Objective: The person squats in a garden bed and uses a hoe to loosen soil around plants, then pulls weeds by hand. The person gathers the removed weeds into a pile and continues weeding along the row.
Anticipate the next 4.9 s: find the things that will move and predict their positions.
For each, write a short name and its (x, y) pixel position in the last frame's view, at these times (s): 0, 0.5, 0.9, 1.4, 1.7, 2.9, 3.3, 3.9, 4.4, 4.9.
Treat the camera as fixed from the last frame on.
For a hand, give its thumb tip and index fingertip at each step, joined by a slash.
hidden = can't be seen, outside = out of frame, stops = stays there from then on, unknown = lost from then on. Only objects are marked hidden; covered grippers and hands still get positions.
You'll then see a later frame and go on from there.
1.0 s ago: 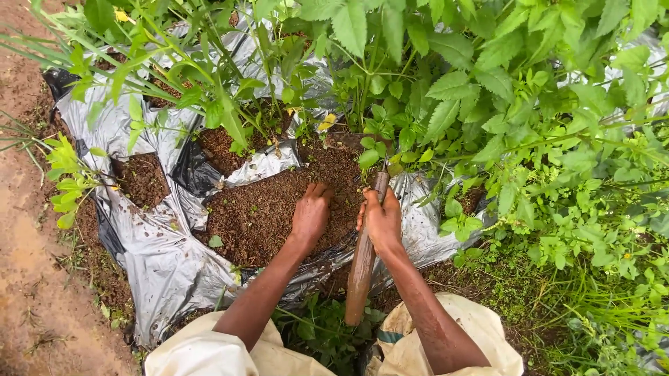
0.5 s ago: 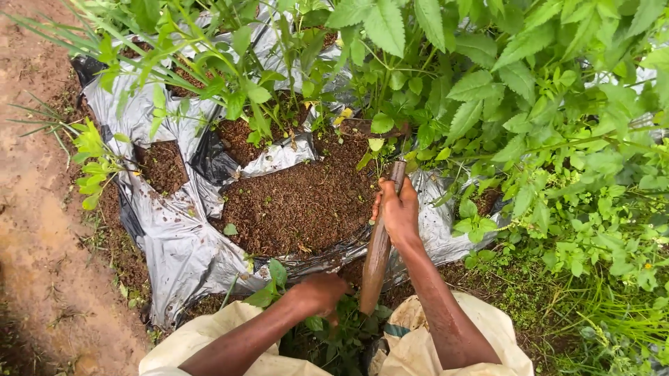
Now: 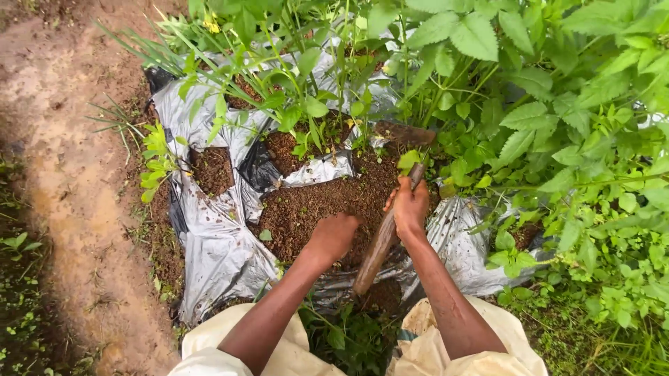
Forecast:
wooden-handled hand hoe: (399, 204) (399, 215) (402, 212) (405, 207) (403, 206) (399, 207) (380, 197) (394, 211) (398, 207) (389, 209)
left hand: (351, 240)/(355, 234) (355, 194)/(363, 170) (350, 209)/(362, 200) (347, 208)/(360, 199) (350, 211)/(362, 201) (351, 282)/(367, 260) (348, 228)/(352, 217) (347, 160)/(352, 137) (346, 176)/(349, 160) (344, 191)/(346, 175)
right hand: (402, 180)/(398, 182) (394, 201)/(389, 203) (394, 190)/(395, 190) (397, 191)/(398, 190) (396, 191)/(398, 187) (396, 190)/(393, 191) (378, 184)/(381, 183) (391, 198)/(388, 199) (395, 192)/(395, 196) (378, 203)/(386, 193)

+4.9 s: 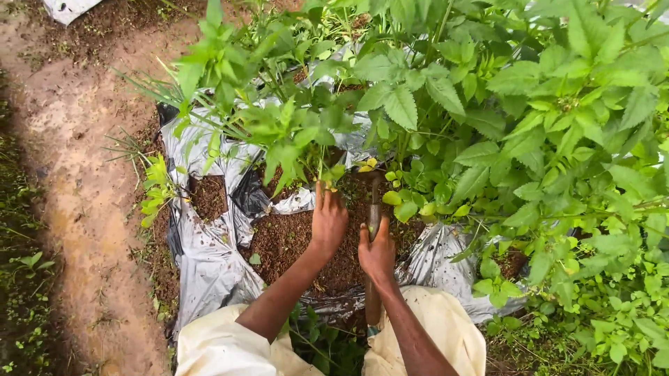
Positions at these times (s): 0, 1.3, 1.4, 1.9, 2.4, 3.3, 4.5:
wooden-handled hand hoe: (374, 235) (371, 238) (376, 234) (376, 243) (382, 229) (380, 233) (388, 239)
long-stemmed leafy weed: (314, 157) (281, 237) (280, 236) (284, 232) (281, 234) (281, 237) (275, 275)
left hand: (332, 217)/(334, 202) (331, 220)/(336, 214) (332, 220)/(337, 215) (332, 218)/(337, 214) (333, 219)/(337, 214) (333, 222)/(338, 218) (326, 274)/(331, 271)
right hand: (363, 229)/(372, 220) (365, 228)/(369, 225) (370, 227)/(373, 221) (365, 235)/(372, 235) (371, 226)/(376, 224) (370, 227)/(376, 228) (381, 229)/(382, 229)

